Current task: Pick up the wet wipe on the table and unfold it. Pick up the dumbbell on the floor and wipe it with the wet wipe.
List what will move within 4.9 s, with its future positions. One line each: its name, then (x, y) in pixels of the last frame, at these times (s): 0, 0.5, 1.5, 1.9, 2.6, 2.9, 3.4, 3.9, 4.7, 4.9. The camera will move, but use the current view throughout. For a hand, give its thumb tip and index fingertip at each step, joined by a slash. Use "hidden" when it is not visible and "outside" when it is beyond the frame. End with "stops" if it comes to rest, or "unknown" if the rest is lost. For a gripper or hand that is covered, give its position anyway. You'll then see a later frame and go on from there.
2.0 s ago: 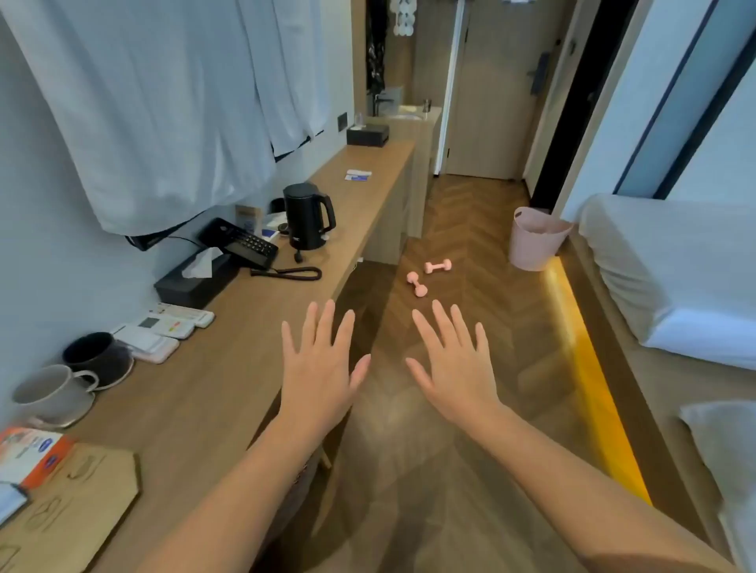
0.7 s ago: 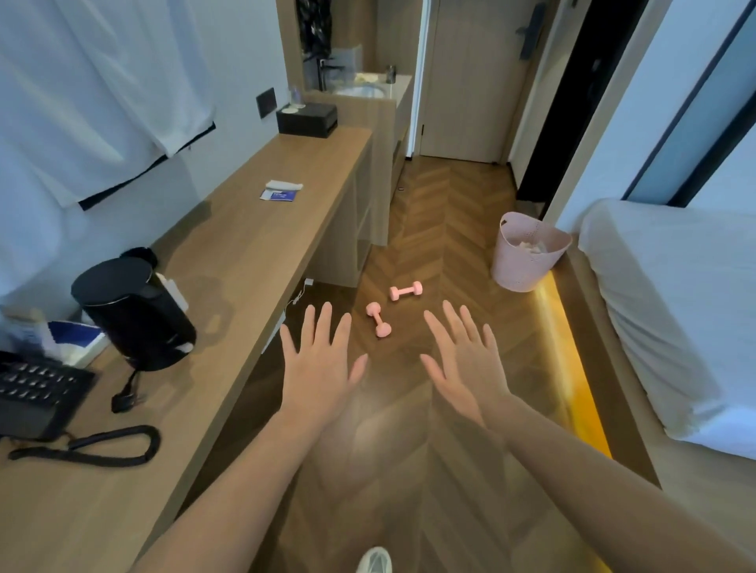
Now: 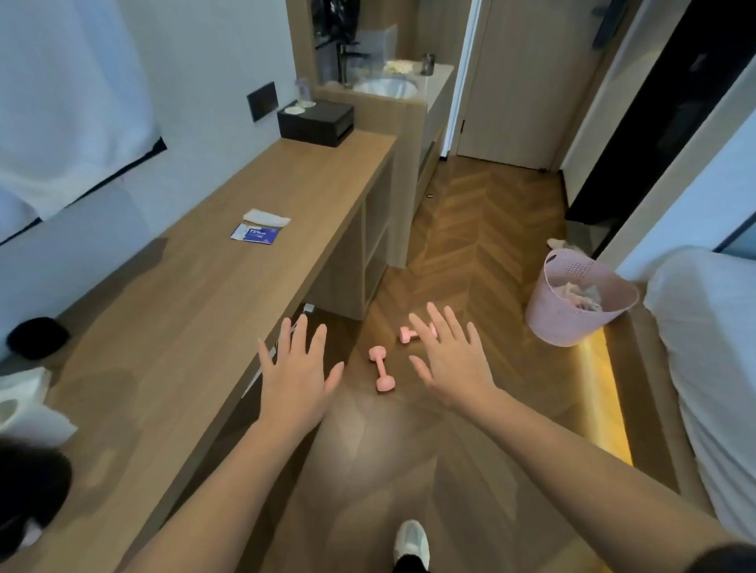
white wet wipe: (267, 219) (267, 219) (267, 219) (266, 220) (320, 188) (349, 201) (387, 241) (403, 280) (396, 335) (389, 332)
left hand: (344, 358)/(322, 320) (336, 264)/(313, 246) (282, 222)/(260, 219) (277, 224)/(268, 228) (305, 199)/(307, 191) (337, 209)/(340, 200) (378, 237)/(375, 246) (393, 282)/(393, 280) (380, 349)/(387, 350) (380, 353)/(373, 359)
right hand: (411, 352)/(414, 314) (386, 244)/(381, 218) (287, 209)/(268, 200) (266, 216)/(253, 217) (315, 184)/(330, 187) (350, 198)/(341, 201) (377, 232)/(383, 238) (393, 266)/(394, 278) (398, 328)/(395, 330) (390, 326)/(387, 329)

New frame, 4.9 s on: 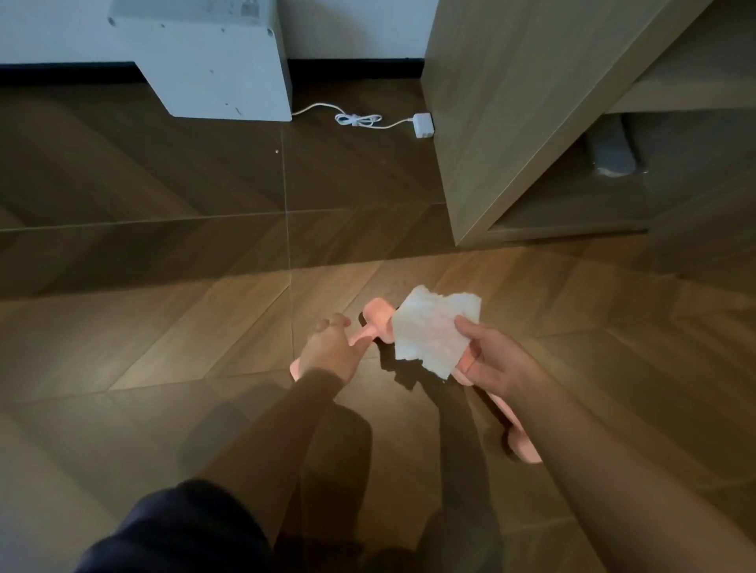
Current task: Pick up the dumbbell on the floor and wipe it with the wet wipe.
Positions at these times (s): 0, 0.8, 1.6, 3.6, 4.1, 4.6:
white wet wipe: (433, 330) (441, 251) (323, 308) (283, 278) (297, 299) (288, 287)
pink dumbbell: (345, 343) (320, 309) (224, 398) (244, 420) (236, 426) (256, 426)
left hand: (365, 333)/(349, 322) (360, 298)/(349, 311) (283, 362)/(261, 383) (305, 404)/(292, 406) (296, 419)/(289, 411) (325, 413)/(322, 404)
right hand: (449, 323)/(443, 319) (452, 240)/(437, 238) (320, 300)/(290, 289) (349, 302)/(284, 297) (338, 336)/(274, 353) (342, 318)/(312, 366)

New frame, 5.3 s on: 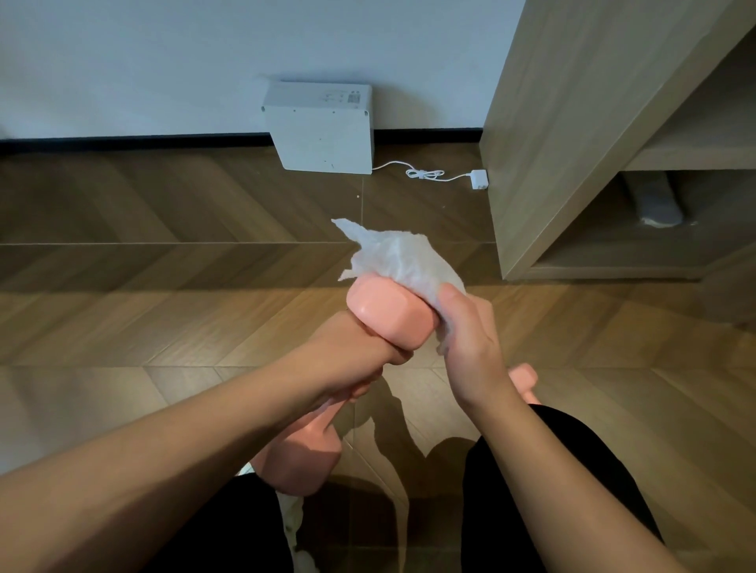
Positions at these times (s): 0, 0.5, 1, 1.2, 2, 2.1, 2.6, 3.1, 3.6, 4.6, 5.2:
white wet wipe: (399, 261) (402, 254) (403, 262) (411, 268) (409, 259) (400, 262) (423, 270) (408, 279) (409, 277) (389, 258) (322, 289)
pink dumbbell: (345, 380) (356, 379) (337, 380) (339, 373) (342, 377) (350, 381) (328, 361) (334, 343) (340, 344) (291, 278) (226, 287)
left hand: (404, 352)/(397, 351) (421, 373)/(418, 345) (394, 353)/(391, 350) (398, 351)/(387, 353) (403, 357)/(389, 358) (405, 366)/(394, 368) (379, 336)/(376, 334) (382, 345)/(386, 345) (388, 347)/(382, 353) (287, 209)/(290, 231) (233, 220)/(203, 256)
right hand: (431, 286)/(394, 306) (431, 280)/(396, 296) (428, 286)/(399, 315) (434, 286)/(415, 309) (438, 286)/(411, 305) (435, 284)/(422, 325) (445, 293)/(418, 307) (438, 286)/(418, 316) (427, 288)/(406, 306) (379, 306)/(367, 273) (280, 383)/(291, 316)

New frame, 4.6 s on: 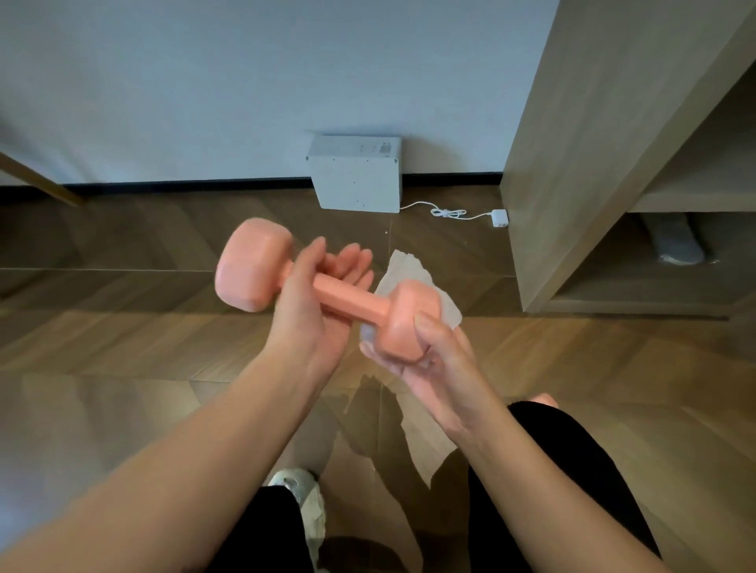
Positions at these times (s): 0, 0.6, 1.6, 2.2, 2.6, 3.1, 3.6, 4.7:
white wet wipe: (413, 281) (359, 305) (369, 326) (382, 326) (393, 330) (401, 351) (393, 338) (408, 322)
pink dumbbell: (334, 295) (285, 301) (292, 302) (307, 302) (322, 300) (347, 310) (335, 304) (342, 295)
left hand: (334, 241)/(336, 258) (292, 249)/(271, 276) (321, 236)/(289, 271) (332, 237)/(304, 267) (349, 240)/(329, 267) (376, 247)/(362, 283) (369, 245)/(342, 273) (370, 238)/(349, 258)
right hand: (404, 319)/(395, 294) (323, 379)/(332, 327) (340, 381)/(336, 334) (344, 388)/(354, 343) (347, 394)/(372, 341) (374, 416)/(354, 347) (353, 401)/(351, 344) (381, 368)/(385, 327)

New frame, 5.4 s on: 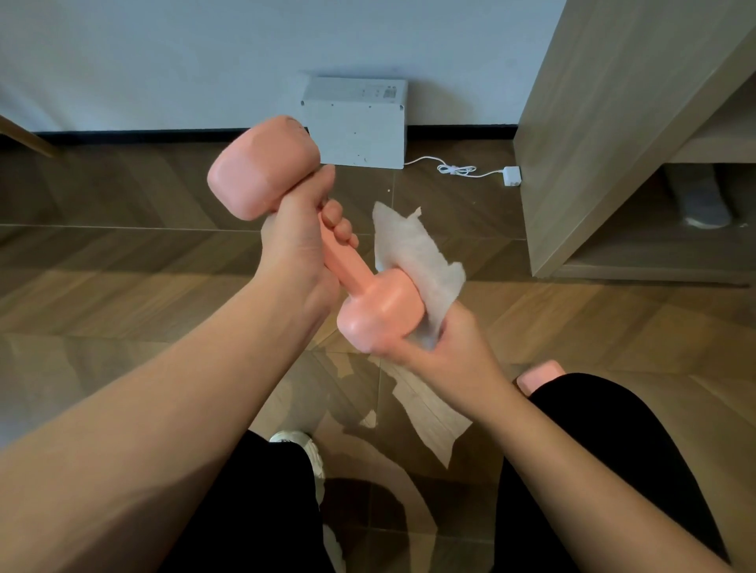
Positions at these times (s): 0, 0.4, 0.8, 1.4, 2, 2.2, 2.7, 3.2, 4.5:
white wet wipe: (419, 262) (424, 263) (446, 257) (432, 239) (414, 229) (397, 226) (406, 227) (425, 223) (443, 223)
pink dumbbell: (331, 248) (325, 246) (360, 228) (329, 235) (308, 212) (313, 211) (303, 212) (311, 215) (346, 212)
left hand: (339, 172)/(326, 195) (324, 172)/(319, 197) (364, 137)/(358, 173) (322, 150)/(304, 186) (311, 122)/(282, 164) (306, 125)/(282, 168) (295, 125)/(265, 168) (304, 135)/(275, 174) (341, 125)/(329, 162)
right hand: (372, 334)/(382, 283) (364, 351)/(393, 271) (429, 322)/(414, 262) (390, 304)/(400, 260) (398, 272)/(384, 245) (362, 300)/(372, 247) (352, 301)/(371, 237) (378, 291)/(399, 231) (401, 293)/(413, 239)

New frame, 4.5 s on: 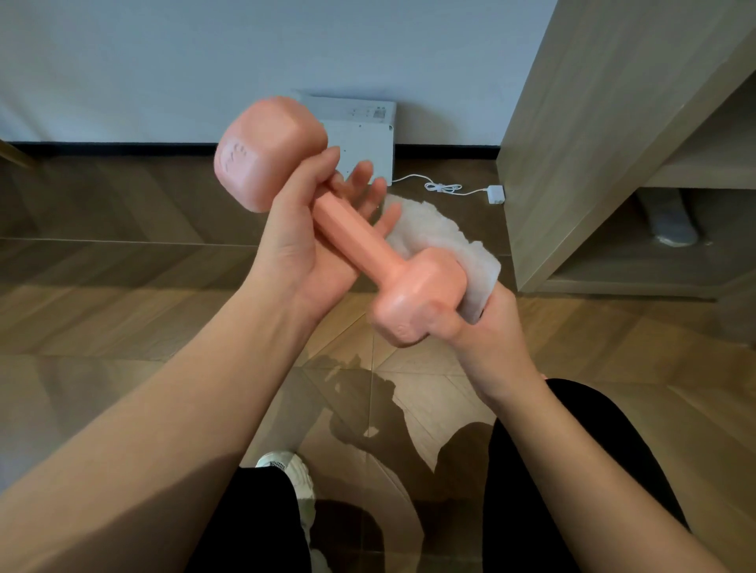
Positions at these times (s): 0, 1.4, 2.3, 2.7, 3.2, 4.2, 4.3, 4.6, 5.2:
white wet wipe: (445, 245) (428, 290) (442, 305) (450, 302) (428, 309) (440, 310) (439, 317) (423, 323) (439, 318)
pink dumbbell: (351, 234) (348, 264) (374, 258) (367, 261) (363, 264) (376, 265) (373, 268) (373, 272) (364, 265)
left hand: (345, 150)/(334, 185) (373, 192)/(350, 212) (408, 202)/(401, 211) (404, 191)/(374, 218) (402, 203)/(377, 225) (420, 199)/(390, 226) (416, 205)/(390, 229) (410, 212)/(392, 229) (401, 204)/(382, 222)
right hand: (406, 313)/(414, 259) (391, 375)/(388, 289) (399, 369)/(393, 310) (396, 365)/(396, 310) (380, 359)/(379, 306) (375, 381)/(381, 338) (369, 371)/(382, 340) (374, 382)/(376, 334) (380, 371)/(379, 315)

